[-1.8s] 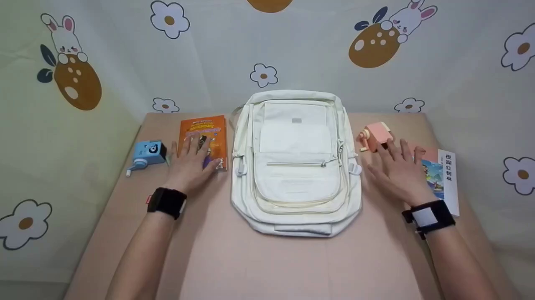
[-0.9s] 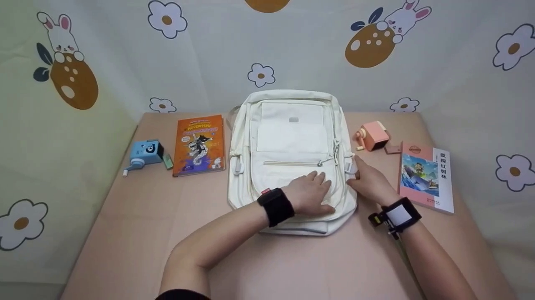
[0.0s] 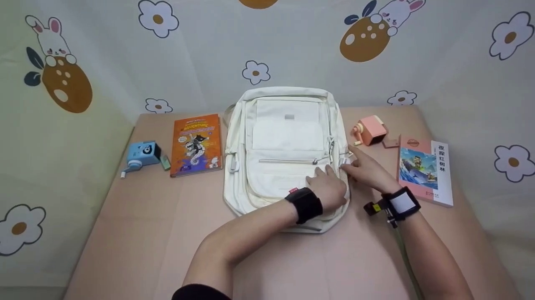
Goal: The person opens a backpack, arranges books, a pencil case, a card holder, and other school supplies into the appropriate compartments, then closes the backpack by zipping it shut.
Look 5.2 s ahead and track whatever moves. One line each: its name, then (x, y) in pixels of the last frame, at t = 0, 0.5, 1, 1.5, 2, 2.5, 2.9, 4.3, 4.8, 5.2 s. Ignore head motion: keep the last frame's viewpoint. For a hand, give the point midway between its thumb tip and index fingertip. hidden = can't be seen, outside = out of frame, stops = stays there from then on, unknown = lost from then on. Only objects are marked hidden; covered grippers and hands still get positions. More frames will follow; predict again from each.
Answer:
left hand: (337, 192) (332, 193) (331, 191) (341, 182) (336, 195) (334, 195) (335, 196) (328, 206) (327, 204) (327, 201)
right hand: (341, 157) (349, 158) (347, 164) (348, 164) (349, 163) (352, 168) (354, 178) (353, 180) (354, 187) (355, 193)

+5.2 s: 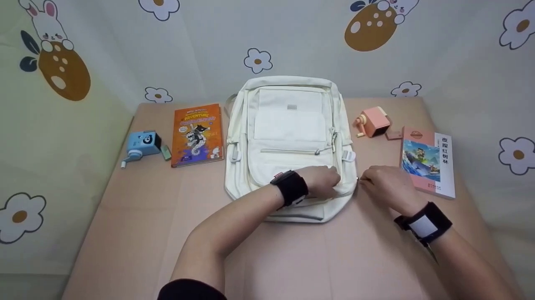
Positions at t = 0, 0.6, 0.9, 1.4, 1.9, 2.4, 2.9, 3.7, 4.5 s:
left hand: (329, 193) (327, 205) (312, 208) (299, 190) (299, 186) (300, 186) (300, 185) (291, 196) (284, 183)
right hand: (357, 185) (357, 188) (357, 188) (357, 189) (357, 193) (356, 200) (348, 204) (348, 206) (344, 205)

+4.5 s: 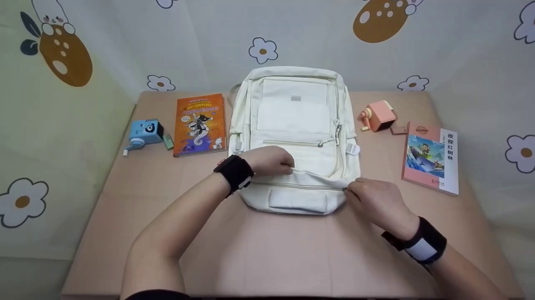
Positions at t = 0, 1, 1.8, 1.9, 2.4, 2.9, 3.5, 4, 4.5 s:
left hand: (287, 175) (286, 174) (266, 183) (260, 182) (262, 172) stops
right hand: (346, 199) (323, 195) (317, 194) (316, 195) (310, 192) (296, 189) (274, 186) (294, 169) (318, 191)

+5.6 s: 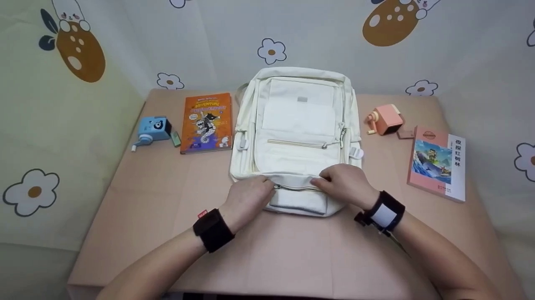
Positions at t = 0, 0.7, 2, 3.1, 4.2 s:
left hand: (268, 193) (266, 195) (248, 194) (235, 187) (230, 186)
right hand: (318, 188) (307, 189) (305, 189) (294, 186) (274, 190)

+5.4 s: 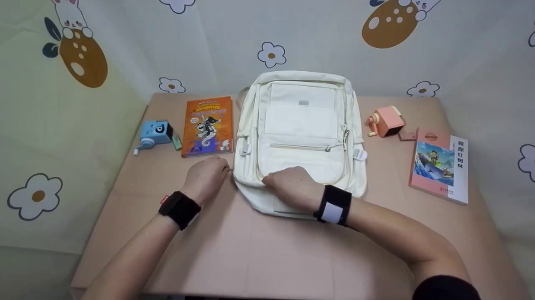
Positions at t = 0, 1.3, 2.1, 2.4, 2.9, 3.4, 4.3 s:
left hand: (225, 173) (223, 143) (229, 153) (228, 156) (256, 187) (255, 170) (251, 144)
right hand: (267, 191) (266, 191) (270, 193) (270, 194) (271, 194) (301, 185) (344, 149)

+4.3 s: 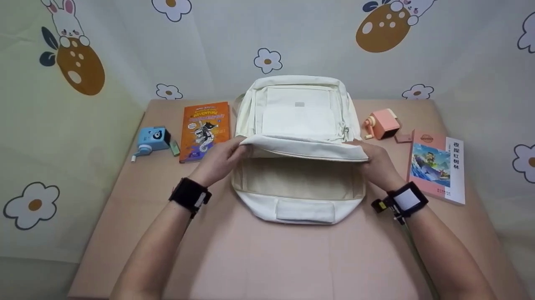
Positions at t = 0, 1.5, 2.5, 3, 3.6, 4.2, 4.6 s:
left hand: (249, 148) (256, 124) stops
right hand: (341, 152) (357, 136) (436, 177) stops

